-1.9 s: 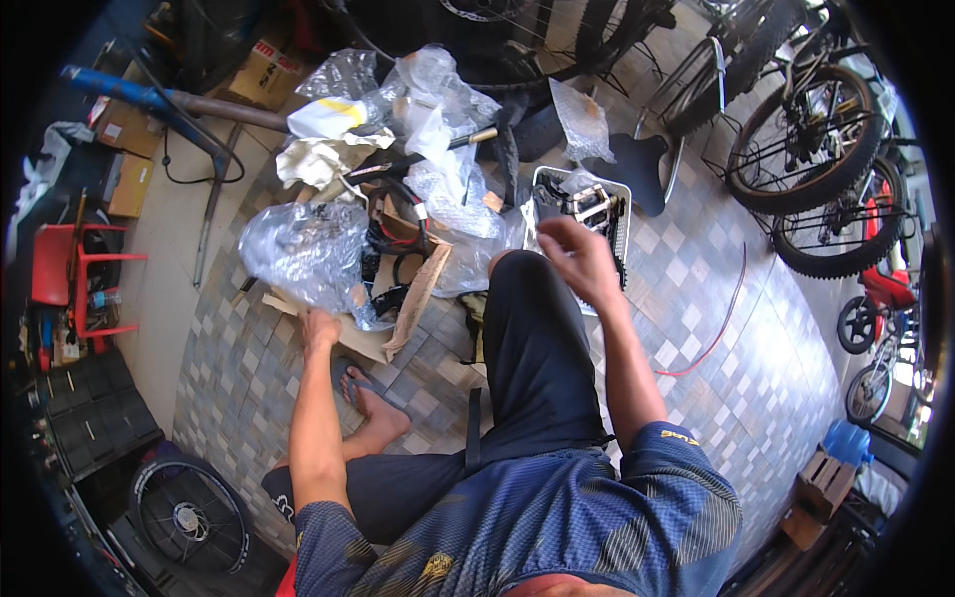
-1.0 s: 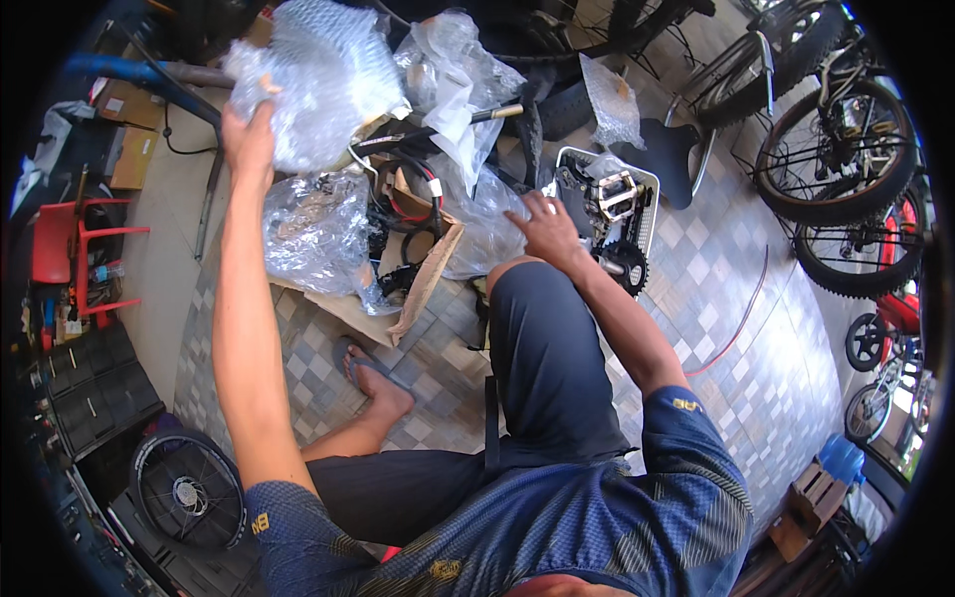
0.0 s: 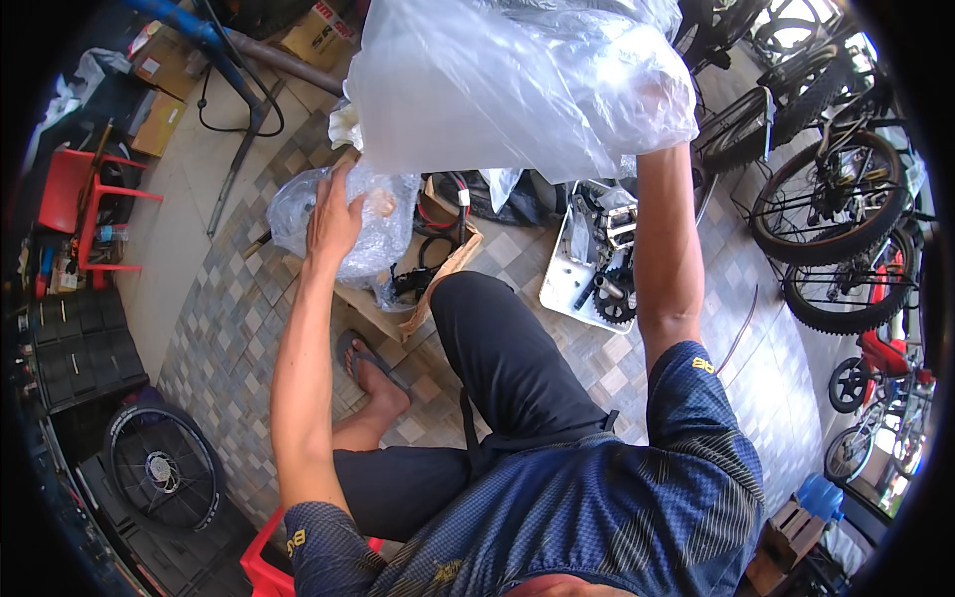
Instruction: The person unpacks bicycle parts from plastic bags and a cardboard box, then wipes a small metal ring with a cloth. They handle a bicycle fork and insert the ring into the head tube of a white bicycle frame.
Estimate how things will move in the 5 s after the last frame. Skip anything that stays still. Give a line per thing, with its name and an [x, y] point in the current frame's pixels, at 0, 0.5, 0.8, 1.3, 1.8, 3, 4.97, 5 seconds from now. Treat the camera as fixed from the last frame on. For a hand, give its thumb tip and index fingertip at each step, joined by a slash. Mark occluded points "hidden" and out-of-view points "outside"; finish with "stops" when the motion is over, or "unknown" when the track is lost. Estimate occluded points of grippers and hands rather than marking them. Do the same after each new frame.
bubble wrap sheet: [355, 224] [368, 232] [254, 281] [244, 301] [364, 269] outside hidden hidden
large translucent plastic bag: [515, 90] [373, 159] [233, 236] [246, 277] [324, 212] outside hidden hidden
small whitish plastic bag: [500, 182] [500, 182] [487, 153] [618, 143] [461, 154] outside hidden hidden
small bubble wrap pouch: [627, 142] [627, 142] [627, 142] [627, 142] [627, 142] [627, 142] [639, 152] [652, 151]
white and yellow packet: [381, 89] [381, 89] [381, 89] [381, 89] [381, 89] [381, 89] [305, 103] [298, 99]
crumpled white paper: [345, 125] [345, 125] [345, 125] [345, 125] [345, 125] [345, 125] [371, 137] [371, 127]
left hand: [363, 197]/[348, 162] [339, 199]/[342, 191] [210, 279]/[203, 266] [213, 309]/[201, 291] [301, 234]/[335, 203] [343, 9]/outside [351, 109]/[353, 82] [340, 97]/[341, 70]
right hand: [602, 58]/[602, 44] [383, 244]/[393, 217] [502, 171]/[527, 179] [643, 163]/[644, 150] [377, 272]/[361, 248] [630, 151]/[608, 138] [655, 178]/[659, 177] [669, 172]/[669, 174]

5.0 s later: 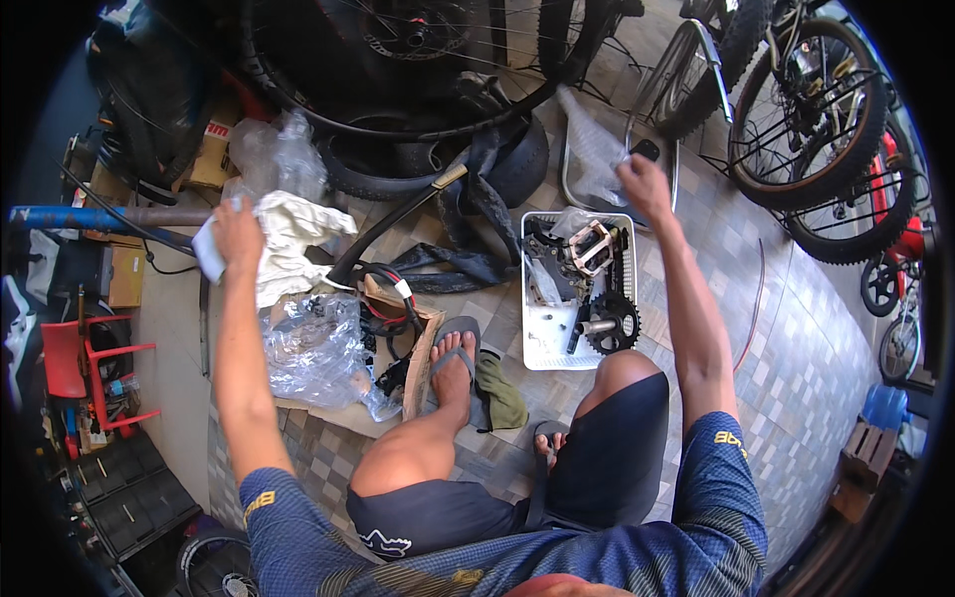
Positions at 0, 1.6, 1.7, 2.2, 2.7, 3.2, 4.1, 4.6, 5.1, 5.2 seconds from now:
silver bicycle pedal: [591, 246] [589, 243] [627, 241] [665, 279] [660, 288] stops
gray and silver brake lever: [543, 282] [565, 287] [564, 286] [559, 348] [535, 331] stops
clear zip bag: hidden [575, 225] [575, 225] [575, 225] [575, 225] [608, 221] [608, 190] [602, 180] [595, 194] [593, 193]
left hand: [255, 224]/[244, 196] [539, 286]/[548, 264] [542, 268]/[556, 253] [535, 325]/[555, 317] [513, 311]/[539, 305] [526, 307]/[553, 260] [594, 237]/[593, 236] [561, 198]/[572, 189] [529, 164]/[553, 186] [526, 162]/[550, 183]
right hand: [622, 166]/[623, 166] [590, 285]/[596, 276] [617, 275]/[625, 268] [655, 310]/[661, 304] [618, 265]/[621, 252] [622, 229]/[614, 223] [656, 201]/[651, 187] [642, 213]/[649, 167] [648, 185]/[641, 196] [645, 184]/[637, 197]

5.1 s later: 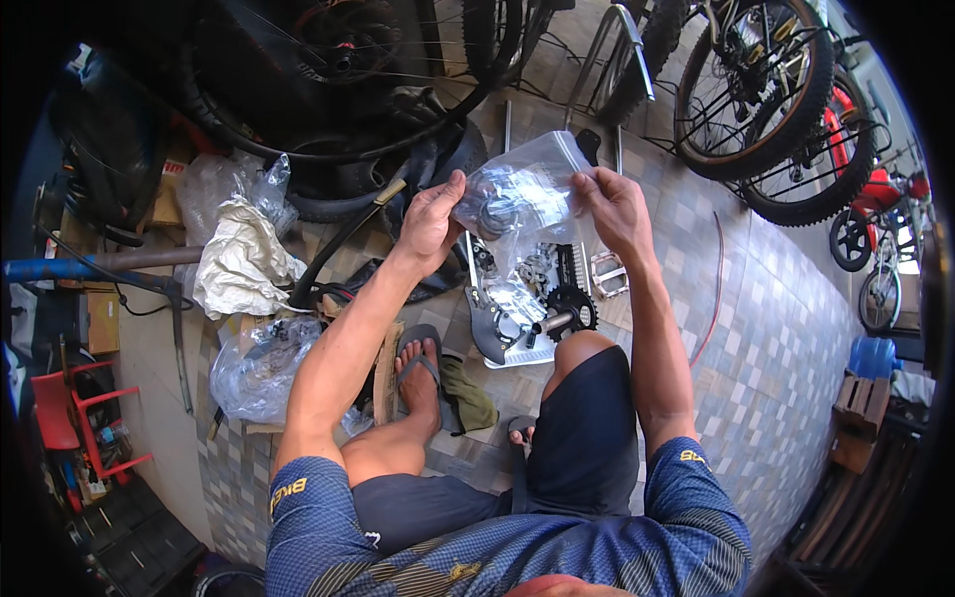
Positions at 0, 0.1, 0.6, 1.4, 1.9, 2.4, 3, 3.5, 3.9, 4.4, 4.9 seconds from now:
clear zip bag: [521, 191] [520, 190] [485, 149] hidden hidden hidden hidden hidden hidden hidden hidden
left hand: [455, 172]/[482, 189] [452, 170]/[479, 187] [409, 117]/[444, 141] unknown
right hand: [577, 174]/[572, 185] [574, 174]/[569, 188] [551, 118]/[560, 138] unknown

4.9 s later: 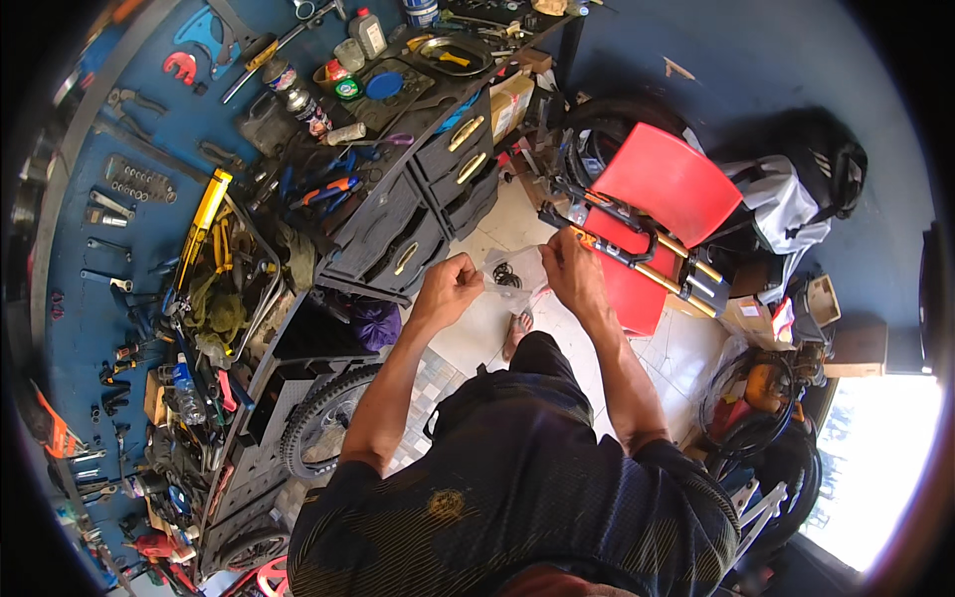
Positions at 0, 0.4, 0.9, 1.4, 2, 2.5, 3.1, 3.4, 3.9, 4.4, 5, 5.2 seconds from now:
clear zip bag: [515, 273] [502, 204] [501, 221] [457, 157] [455, 79] [454, 61] [441, 61] [452, 61] [476, 66] [477, 60] [385, 90] [373, 94]
round blue-lidded tub: [384, 87] [384, 87] [384, 87] [384, 87] [384, 87] [381, 88] [296, 175] stops
green bottle with red cap: [343, 84] [343, 84] [343, 84] [343, 84] [343, 84] [343, 84] [343, 84] [347, 79] [384, 62] [411, 32] [407, 25] [407, 25]
left hand: [480, 275]/[466, 281] [489, 214]/[477, 224] [508, 221]/[494, 230] [407, 156]/[399, 160] [388, 104]/[384, 94] [401, 97]/[386, 85] [324, 189]/[311, 182] [339, 78]/[339, 48] [374, 55]/[371, 52] [413, 18]/[412, 17] [353, 89]/[353, 103] [337, 95]/[337, 104]
right hand: [544, 247]/[555, 246] [527, 199]/[524, 184] [496, 256]/[495, 256] [427, 180]/[424, 150] [429, 103]/[421, 72] [430, 78]/[421, 68] [421, 86]/[399, 60] [431, 86]/[409, 56] [449, 86]/[434, 56] [453, 70]/[440, 51] [374, 87]/[357, 87] [365, 96]/[351, 91]

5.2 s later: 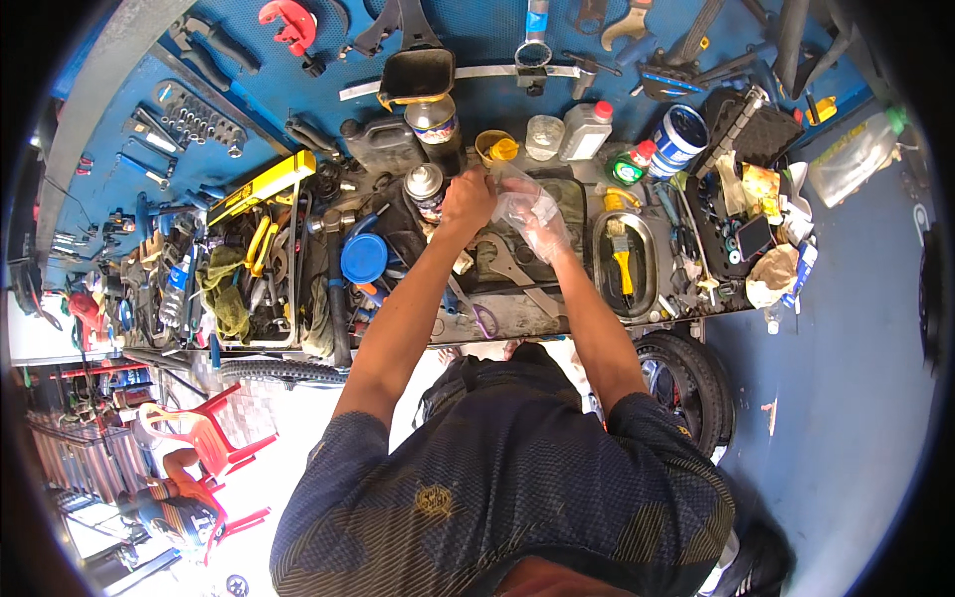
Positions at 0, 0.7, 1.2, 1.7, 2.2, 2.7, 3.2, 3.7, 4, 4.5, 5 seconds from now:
clear zip bag: [525, 209] [521, 191] [514, 184] [291, 220] [376, 220] [381, 226] stops
small black spacer ring: hidden hidden hidden hidden hidden hidden hidden hidden hidden [537, 227] [538, 205]
left hand: [489, 178]/[481, 183] [492, 160]/[487, 157] [485, 162]/[482, 159] [254, 227]/[250, 222] [382, 236]/[362, 212] [489, 282]/[487, 272] [474, 296]/[473, 289] [473, 301]/[470, 292] [469, 301]/[466, 293] [476, 302]/[474, 293] [477, 280]/[477, 270]
right hand: [512, 210]/[507, 185] [533, 238]/[522, 212] [549, 226]/[540, 217] [577, 218]/[573, 205] [555, 212]/[559, 208] [524, 219]/[525, 206] [537, 205]/[540, 197] [543, 189]/[551, 186] [533, 215]/[546, 212] [531, 225]/[542, 220] [539, 212]/[538, 212]

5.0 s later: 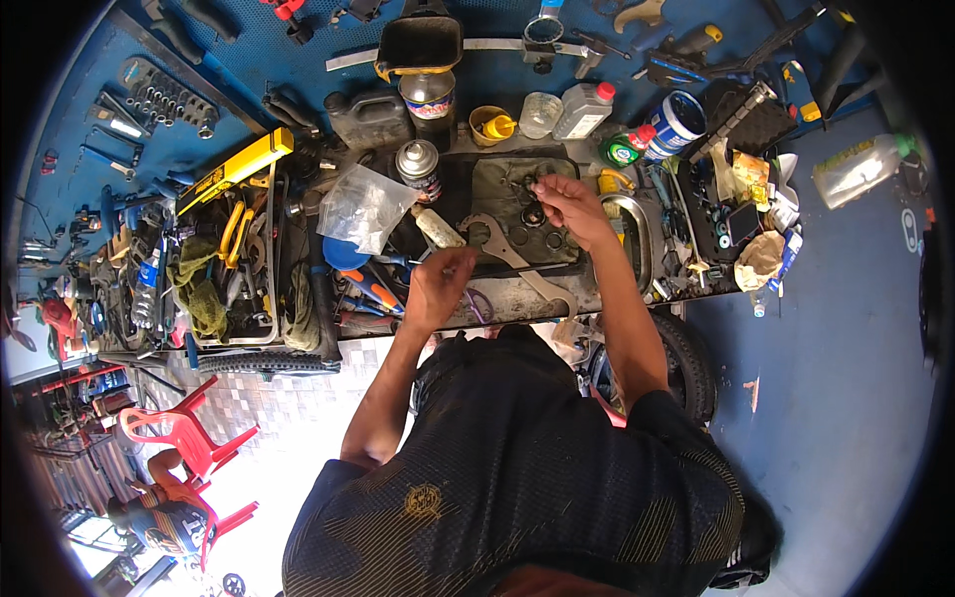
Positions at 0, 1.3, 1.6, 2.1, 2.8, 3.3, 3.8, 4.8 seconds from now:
small black spacer ring: [533, 185] [479, 214] [478, 207] [483, 227] [516, 241] hidden hidden hidden
thin metal ring: [536, 188] [543, 213] [544, 189] [517, 178] [513, 191] stops
wide black headset cover ring: [533, 218] [533, 218] [533, 218] [533, 218] [533, 218] [530, 216] [477, 228] [457, 247]
left hand: [472, 263]/[470, 253] [475, 215]/[480, 195] [471, 209]/[479, 196] [482, 226]/[488, 217] [518, 250]/[515, 241] [527, 229]/[520, 217] [452, 231]/[468, 227] [436, 252]/[451, 247]
right hand: [534, 192]/[532, 192] [547, 208]/[552, 221] [550, 182]/[549, 198] [517, 194]/[519, 174] [577, 251]/[575, 246] [562, 222]/[564, 217] [534, 220]/[525, 203] [556, 206]/[559, 200]

